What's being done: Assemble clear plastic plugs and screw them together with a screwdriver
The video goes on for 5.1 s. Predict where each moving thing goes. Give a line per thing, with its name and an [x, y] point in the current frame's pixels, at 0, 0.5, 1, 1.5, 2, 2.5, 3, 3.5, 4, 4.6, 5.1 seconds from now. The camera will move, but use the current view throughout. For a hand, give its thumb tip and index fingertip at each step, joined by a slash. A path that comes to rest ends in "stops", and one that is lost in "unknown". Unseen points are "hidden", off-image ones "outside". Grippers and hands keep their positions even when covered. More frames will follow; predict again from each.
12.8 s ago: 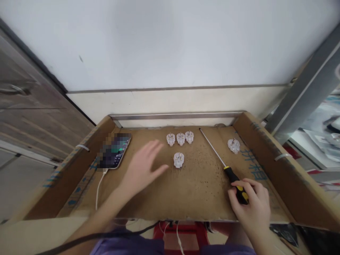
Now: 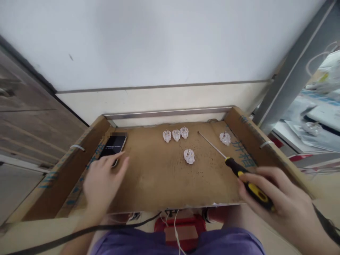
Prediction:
black and yellow screwdriver: [231, 163] [239, 181] [229, 163] [227, 161] stops
clear plastic plug cover: [189, 154] [189, 154] [191, 154] [188, 150] [189, 148] [190, 138] [192, 137] [199, 143] [196, 146] [197, 149] [198, 149]
left hand: [130, 160]/[129, 153] [111, 173]/[111, 160] [192, 166]/[192, 153] [186, 161]/[188, 142] [191, 158]/[186, 150] [189, 144]/[188, 143] [191, 142]/[190, 143] [184, 144]/[183, 140] [184, 149]/[186, 148] [177, 142]/[180, 140] [169, 138]/[170, 133]
right hand: [242, 185]/[242, 179] [255, 213]/[251, 199] [234, 176]/[232, 165] [183, 155]/[186, 148] [188, 145]/[187, 142] [192, 141]/[190, 134] [193, 139]/[192, 136] [200, 141]/[202, 136] [201, 145]/[198, 142] [200, 141]/[205, 150] [194, 152]/[195, 148]

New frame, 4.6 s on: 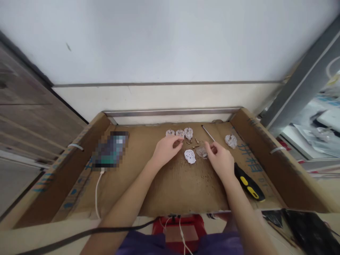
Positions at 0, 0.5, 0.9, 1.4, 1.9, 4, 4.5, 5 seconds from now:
clear plastic plug cover: [201, 152] [202, 151] [202, 152] [202, 153] [201, 153] [197, 152] [195, 154] [194, 150]
left hand: [181, 143]/[184, 141] [173, 139]/[174, 133] [177, 137]/[176, 129] [186, 142]/[187, 136] [200, 158]/[200, 152] [197, 158]/[196, 155] [195, 162]/[196, 158] [191, 158]/[192, 152]
right hand: [206, 143]/[210, 153] [199, 154]/[200, 150] [199, 153]/[199, 151] [199, 152]/[198, 152] [206, 146]/[206, 146] unknown

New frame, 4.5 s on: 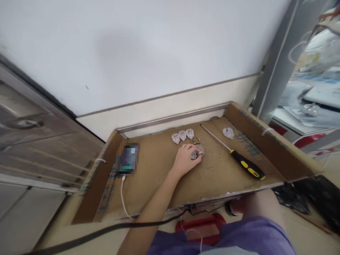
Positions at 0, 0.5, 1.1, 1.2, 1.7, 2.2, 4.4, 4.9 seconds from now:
black and yellow screwdriver: [234, 153] [234, 153] [235, 150] [230, 147] [247, 152] [281, 142] hidden hidden
white plastic plug base: [194, 154] [193, 152] [193, 154] [193, 154] [192, 155] hidden [189, 151] [189, 151]
clear plastic plug cover: [200, 149] [198, 146] [185, 145] [187, 146] [197, 151] [207, 157] [207, 161] [207, 161]
left hand: [202, 156]/[202, 153] [197, 153]/[197, 148] [187, 151]/[183, 138] [187, 152]/[183, 139] [197, 158]/[196, 150] [206, 163]/[205, 153] [212, 163]/[211, 160] [211, 161]/[211, 161]

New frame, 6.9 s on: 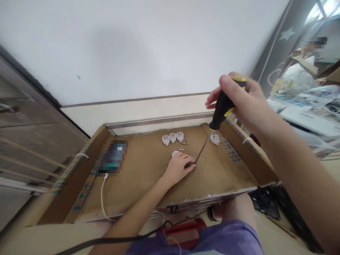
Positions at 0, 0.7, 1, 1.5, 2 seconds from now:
black and yellow screwdriver: [215, 124] [210, 124] [212, 129] [216, 127] [219, 133]
right hand: [223, 77]/[222, 96] [208, 88]/[212, 89] [215, 93]/[213, 102] [221, 120]/[219, 101] [226, 133]/[219, 109]

